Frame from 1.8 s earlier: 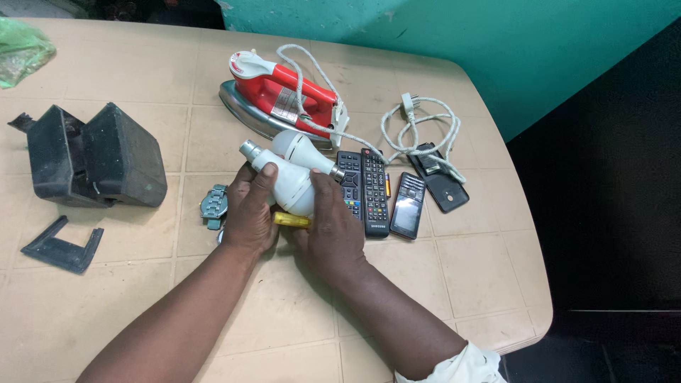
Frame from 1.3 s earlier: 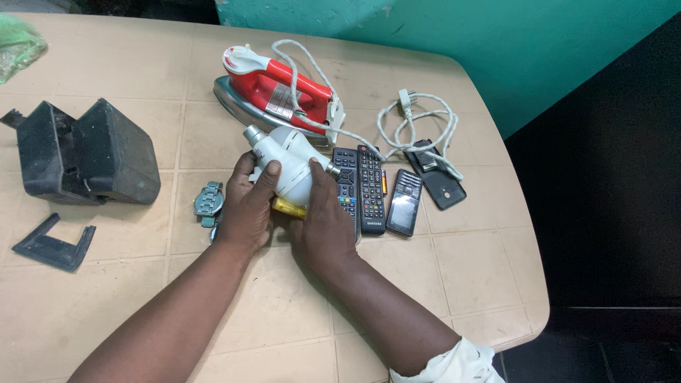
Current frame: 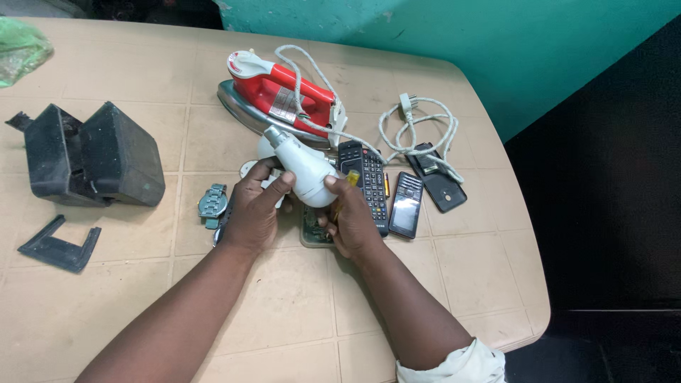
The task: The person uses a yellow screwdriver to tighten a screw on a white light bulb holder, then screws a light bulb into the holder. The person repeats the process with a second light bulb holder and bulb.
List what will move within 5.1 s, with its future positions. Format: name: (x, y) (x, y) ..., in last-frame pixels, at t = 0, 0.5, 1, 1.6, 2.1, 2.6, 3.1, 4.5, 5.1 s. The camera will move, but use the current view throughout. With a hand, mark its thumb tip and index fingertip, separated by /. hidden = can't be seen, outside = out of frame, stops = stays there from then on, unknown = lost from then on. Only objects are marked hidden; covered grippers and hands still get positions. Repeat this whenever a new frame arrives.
white light bulb: (305, 170) (308, 169) (314, 173) (324, 180) (322, 182) (330, 193) (339, 194) (382, 158) (362, 176)
yellow screwdriver: (348, 184) (357, 175) (354, 184) (378, 184) (377, 187) (380, 177) (393, 164) (429, 170) (406, 181)
white bulb holder: (276, 189) (278, 185) (287, 196) (302, 206) (302, 206) (300, 209) (300, 204) (289, 180) (292, 174)
left hand: (290, 173)/(294, 160) (297, 180)/(296, 157) (320, 203)/(301, 150) (322, 209)/(319, 162) (320, 214)/(313, 164) (329, 225)/(326, 175) (328, 220)/(324, 182) (298, 194)/(299, 166) (295, 186)/(300, 158)
right hand: (330, 177)/(312, 173) (340, 168)/(322, 175) (347, 172)/(321, 178) (343, 178)/(343, 154) (337, 188)/(339, 165) (350, 172)/(342, 160) (376, 156)/(364, 155) (394, 187)/(399, 137) (377, 209)/(374, 153)

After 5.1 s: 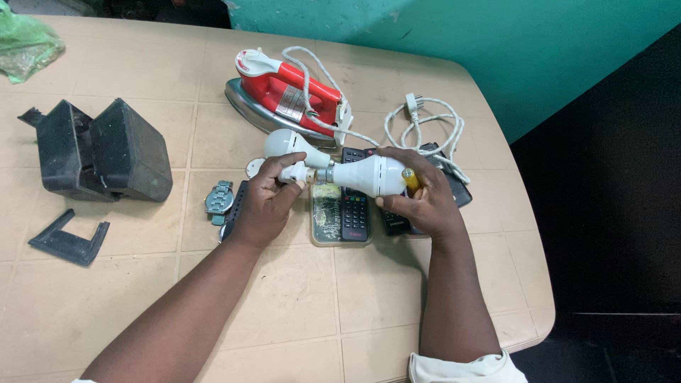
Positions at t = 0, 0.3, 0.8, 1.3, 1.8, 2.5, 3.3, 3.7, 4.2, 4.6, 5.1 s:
white light bulb: (367, 176) (369, 176) (368, 176) (364, 174) (366, 173) (365, 176) (365, 176) (361, 177) (356, 180) (350, 173) (352, 157)
yellow screwdriver: (411, 181) (410, 184) (408, 186) (407, 187) (412, 180) (415, 184) (415, 178) (409, 181) (399, 182) (397, 161) (379, 173)
white bulb holder: (297, 173) (297, 174) (297, 174) (296, 174) (297, 175) (298, 177) (298, 179) (294, 178) (280, 172) (299, 179) (298, 180)
left hand: (300, 186)/(306, 158) (301, 187)/(306, 158) (301, 186)/(305, 160) (302, 184)/(306, 159) (303, 186)/(307, 160) (306, 185)/(309, 163) (305, 183)/(312, 169) (301, 179)/(308, 165) (286, 171)/(288, 156) (308, 185)/(311, 166) (302, 181)/(307, 170)
right hand: (382, 208)/(379, 153) (379, 206)/(382, 154) (375, 198)/(383, 153) (377, 200)/(384, 152) (381, 191)/(386, 149) (382, 183)/(386, 163) (389, 170)/(385, 164) (378, 182)/(377, 158) (369, 197)/(372, 157) (384, 164)/(394, 148) (346, 179)/(355, 176)

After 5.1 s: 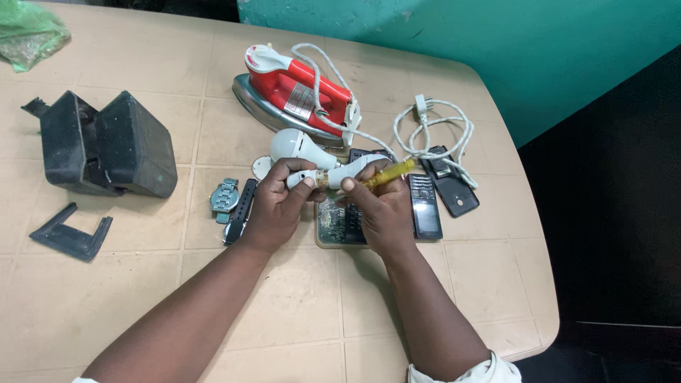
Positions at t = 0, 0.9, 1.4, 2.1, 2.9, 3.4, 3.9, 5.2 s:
right hand: (355, 180)/(364, 176) (347, 177)/(346, 167) (348, 174)/(345, 167) (348, 173)/(344, 167) (348, 171)/(344, 168) (345, 174)/(342, 170) (342, 176)/(339, 179) (347, 170)/(339, 179)

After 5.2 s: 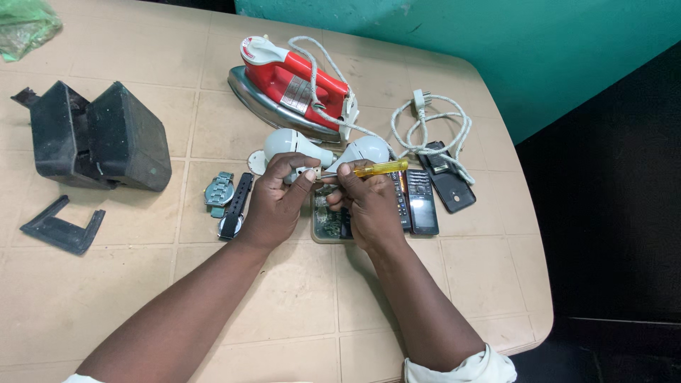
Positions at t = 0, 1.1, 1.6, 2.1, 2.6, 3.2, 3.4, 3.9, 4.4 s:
white light bulb: (364, 152) (355, 163) (359, 168) (376, 167) (370, 163) (370, 173) (367, 178) stops
yellow screwdriver: (380, 169) (389, 145) (396, 144) (418, 144) (419, 147) (417, 141) (414, 149) (407, 156) (406, 157)
left hand: (312, 175)/(317, 166) (300, 168)/(305, 158) (309, 172)/(312, 160) (303, 168)/(310, 159) (300, 166)/(311, 157) (308, 172)/(312, 162) (306, 170)/(311, 163) (312, 175)/(315, 169) (309, 174)/(311, 165)
right hand: (344, 166)/(336, 175) (354, 158)/(381, 145) (362, 170)/(390, 147) (388, 167)/(405, 142) (385, 165)/(393, 139) (409, 144)/(388, 170) (397, 157)/(383, 157) (375, 190)/(384, 157) (374, 179)/(376, 152)

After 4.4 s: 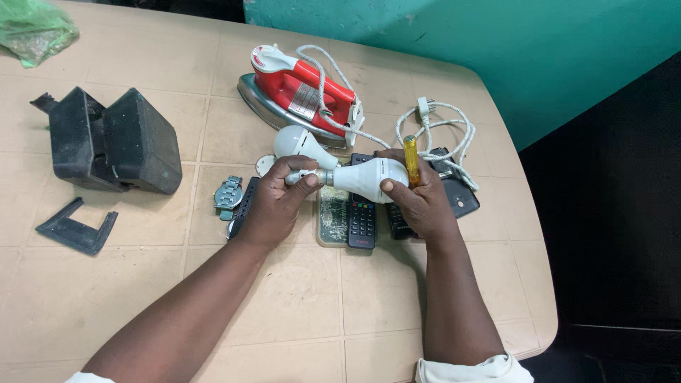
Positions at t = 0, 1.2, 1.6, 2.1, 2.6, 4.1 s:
white light bulb: (369, 179) (363, 181) (367, 179) (374, 176) (372, 178) (274, 165)
yellow screwdriver: (412, 162) (404, 170) (415, 166) (426, 160) (425, 155) (340, 176)
white bulb holder: (304, 178) (299, 172) (303, 174) (308, 167) (311, 164) (225, 107)
left hand: (315, 177)/(317, 168) (304, 170)/(309, 162) (312, 173)/(313, 165) (299, 165)/(307, 155) (305, 167)/(311, 150) (261, 136)/(221, 117)
right hand: (380, 183)/(381, 157) (367, 202)/(370, 156) (371, 189)/(371, 161) (384, 179)/(379, 157) (388, 169)/(378, 161) (324, 181)/(318, 166)

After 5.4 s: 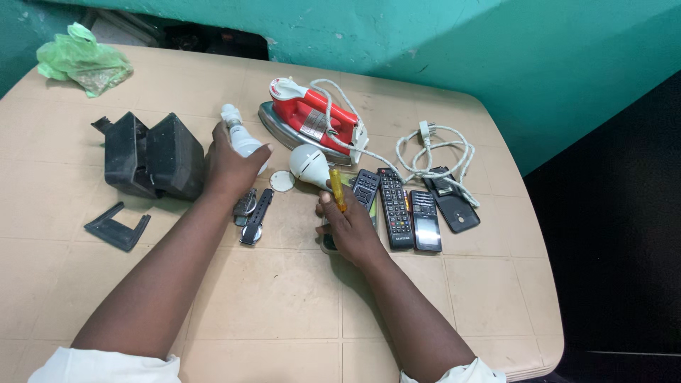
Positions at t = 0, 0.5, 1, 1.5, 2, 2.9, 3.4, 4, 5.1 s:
white light bulb: (247, 146) (253, 167) (304, 183) (325, 193) (321, 197) (325, 191) (338, 171) (222, 113) (220, 119)
white light bulb: (311, 166) (308, 173) (301, 170) (294, 167) (294, 167) (294, 167) (294, 167) hidden (293, 171)
yellow screwdriver: (337, 190) (344, 189) (338, 207) (367, 191) (366, 204) (371, 198) (380, 184) (235, 115) (314, 177)
white bulb holder: (231, 115) (216, 113) (261, 132) (262, 163) (269, 184) (249, 166) (261, 174) (241, 177) (243, 175)
left hand: (269, 152)/(221, 123) (259, 170)/(227, 140) (310, 204)/(277, 153) (241, 165)/(254, 147) (252, 165)/(261, 179) (227, 141)/(248, 157) (263, 162)/(262, 161) (221, 161)/(235, 167) (223, 155)/(236, 163)
right hand: (322, 193)/(323, 183) (328, 193)/(333, 191) (300, 220)/(321, 177) (345, 201)/(335, 189) (328, 219)/(332, 183) (334, 220)/(342, 176) (338, 193)/(356, 162) (223, 136)/(241, 91) (312, 184)/(318, 158)

